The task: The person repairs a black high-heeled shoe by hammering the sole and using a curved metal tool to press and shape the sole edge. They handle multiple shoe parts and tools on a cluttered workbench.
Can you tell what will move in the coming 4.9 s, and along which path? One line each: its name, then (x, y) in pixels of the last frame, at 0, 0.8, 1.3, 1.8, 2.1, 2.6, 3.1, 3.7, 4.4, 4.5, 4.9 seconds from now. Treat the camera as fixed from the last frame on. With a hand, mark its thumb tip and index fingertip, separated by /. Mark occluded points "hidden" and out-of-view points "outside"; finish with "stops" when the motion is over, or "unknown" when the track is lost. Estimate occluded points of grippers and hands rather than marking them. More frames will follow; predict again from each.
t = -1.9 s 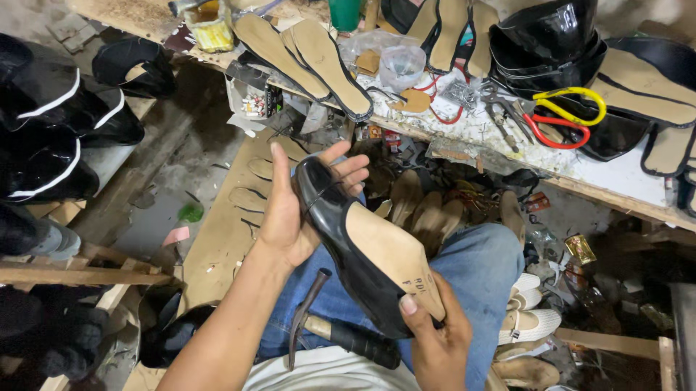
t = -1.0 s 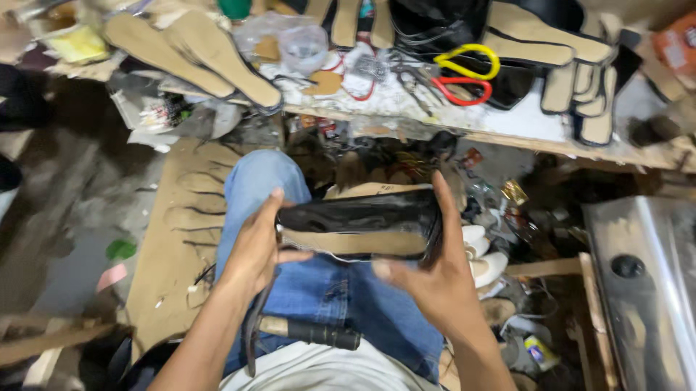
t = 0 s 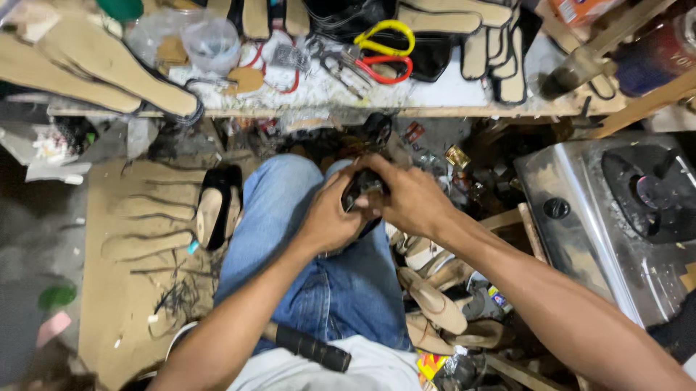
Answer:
black shoe on a last: (361, 204) (328, 217) (329, 219) (316, 223) (312, 227) (307, 242) (298, 241) (292, 232) (280, 224) stops
left hand: (375, 211)/(365, 164) (348, 198)/(337, 144) (340, 185)/(338, 158) (327, 186)/(330, 156) (328, 189)/(329, 166) (311, 194)/(310, 176) (315, 203)/(310, 179) (278, 194)/(275, 198) (262, 193)/(259, 201) (260, 193)/(258, 201) (265, 199)/(259, 179)
right hand: (362, 205)/(360, 166) (347, 177)/(350, 153) (357, 183)/(356, 186) (341, 190)/(346, 168) (340, 190)/(337, 180) (366, 177)/(367, 172) (326, 218)/(334, 214) (295, 197)/(300, 170) (288, 189)/(284, 162) (284, 194)/(287, 158) (276, 211)/(291, 159)

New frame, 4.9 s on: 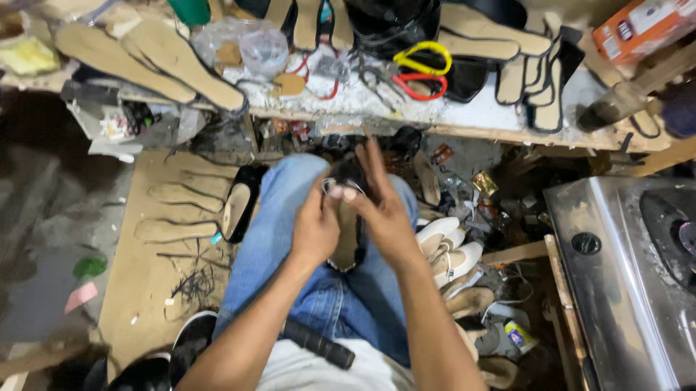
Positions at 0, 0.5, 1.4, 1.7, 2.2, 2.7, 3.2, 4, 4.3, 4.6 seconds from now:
black shoe on a last: (346, 217) (305, 187) outside (667, 171) (313, 152) (216, 150) (219, 139) (228, 147) (228, 155) (226, 154)
dark metal pincers: (378, 85) (378, 85) (378, 85) (378, 85) (378, 85) (378, 85) (378, 85) (354, 56) (391, 35) (332, 119)
left hand: (334, 187)/(328, 166) (275, 158)/(292, 152) (305, 141)/(314, 144) (333, 141)/(334, 133) (300, 186)/(275, 138) (216, 187)/(197, 138) (213, 190)/(201, 137) (216, 147)/(216, 131) (211, 159)/(211, 147) (206, 160)/(204, 148)
right hand: (351, 200)/(372, 146) (306, 241)/(343, 187) (674, 223)/outside (642, 205)/(691, 195) (365, 171)/(325, 177) (257, 144)/(262, 155) (221, 171)/(225, 179) (346, 65)/(350, 60) (366, 47)/(371, 45) (303, 115)/(315, 109)

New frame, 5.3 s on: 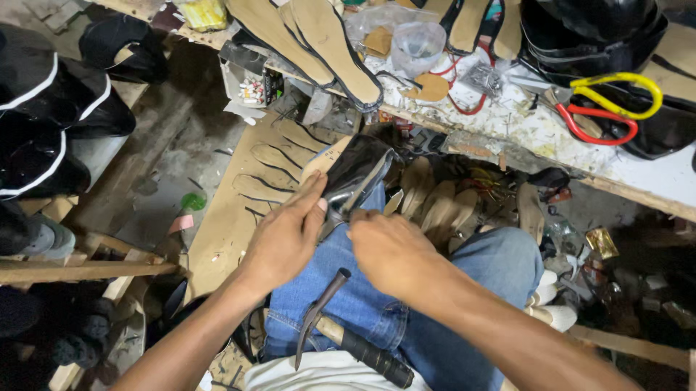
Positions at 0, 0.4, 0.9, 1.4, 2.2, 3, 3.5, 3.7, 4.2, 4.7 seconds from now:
black shoe on a last: (343, 185) (334, 185) (340, 188) (338, 188) (336, 196) (335, 194) (350, 195) (343, 204) (350, 198) (336, 205)
dark metal pincers: (350, 217) (339, 214) (344, 210) (344, 212) (336, 219) (342, 210) (350, 212) (348, 204) (354, 203) (357, 198)
left hand: (318, 202)/(318, 176) (312, 196)/(315, 169) (323, 218)/(314, 170) (320, 231)/(309, 177) (313, 200)/(316, 172) (319, 198)/(322, 164) (330, 220)/(324, 178) (331, 211)/(326, 167) (335, 209)/(327, 170) (337, 186)/(339, 157)
right hand: (366, 244)/(368, 237) (351, 226)/(350, 215) (368, 223)/(367, 218) (361, 235)/(365, 225) (354, 241)/(357, 230) (353, 223)/(356, 211) (377, 234)/(376, 229) (361, 225)/(373, 225) (384, 222)/(387, 209) (365, 218)/(375, 213)

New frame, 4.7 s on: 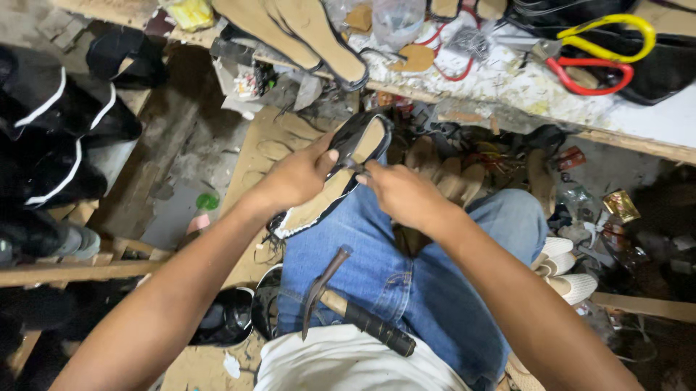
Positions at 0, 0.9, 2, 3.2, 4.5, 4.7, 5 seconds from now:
black shoe on a last: (335, 174) (353, 166) (347, 172) (341, 213) (369, 186) (370, 176) (366, 157)
dark metal pincers: (358, 169) (378, 145) (398, 205) (400, 195) (404, 200) (492, 108) (411, 164)
left hand: (334, 154)/(334, 128) (359, 142)/(355, 116) (373, 144)/(369, 107) (312, 224)/(314, 208) (334, 191)/(340, 168) (341, 196)/(345, 169) (341, 179)/(338, 155)
right hand: (363, 182)/(374, 178) (395, 162)/(393, 151) (399, 216)/(406, 215) (378, 204)/(392, 170) (414, 204)/(412, 193) (470, 115)/(462, 126) (409, 181)/(420, 187)

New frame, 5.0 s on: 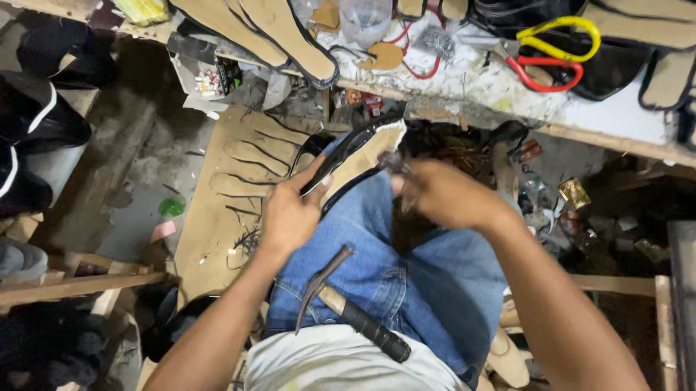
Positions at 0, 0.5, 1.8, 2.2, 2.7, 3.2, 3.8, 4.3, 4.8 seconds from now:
black shoe on a last: (350, 161) (361, 154) (396, 184) (390, 167) (375, 170) (383, 142) (367, 147) (380, 163) (429, 232)
dark metal pincers: (398, 167) (367, 177) (458, 308) (458, 308) (435, 281) (394, 187) (377, 163) (437, 326) (431, 349)
left hand: (326, 185)/(320, 159) (340, 192)/(337, 149) (380, 215)/(392, 175) (369, 193)/(380, 151) (357, 161)/(366, 139) (369, 169)/(367, 127) (379, 125)/(382, 110) (387, 156)/(389, 123) (399, 233)/(406, 211)
right hand: (395, 184)/(405, 189) (366, 189)/(374, 184) (416, 198)/(406, 196) (427, 198)/(432, 178) (445, 292)/(453, 290) (401, 195)/(397, 192) (382, 165)/(384, 157) (451, 301)/(458, 269) (449, 266)/(476, 202)

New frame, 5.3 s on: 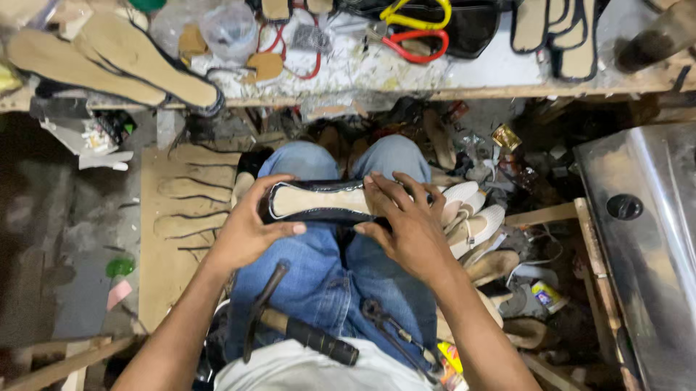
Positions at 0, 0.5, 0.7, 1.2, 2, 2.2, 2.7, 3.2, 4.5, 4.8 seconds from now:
black shoe on a last: (348, 202) (338, 216) (327, 224) (342, 203) (341, 204) (338, 208) (325, 211) (317, 194) (322, 194) (324, 185)
hammer with black-wrapped handle: (289, 327) (285, 329) (296, 326) (512, 234) (433, 218) (426, 217) (405, 211) (384, 211) (392, 215) (381, 230)
left hand: (306, 230)/(293, 179) (297, 243)/(280, 185) (333, 260)/(330, 183) (348, 229)/(342, 172) (344, 233)/(337, 177) (344, 234)/(335, 179) (284, 238)/(280, 178) (291, 220)/(275, 169) (294, 213)/(279, 168) (295, 204)/(280, 159)
right hand: (361, 233)/(368, 183) (281, 363)/(281, 323) (293, 355)/(294, 321) (461, 256)/(447, 234) (420, 234)/(407, 240) (420, 236)/(403, 254) (396, 243)/(388, 258) (364, 215)/(357, 239) (377, 228)/(371, 250) (365, 236)/(363, 249)

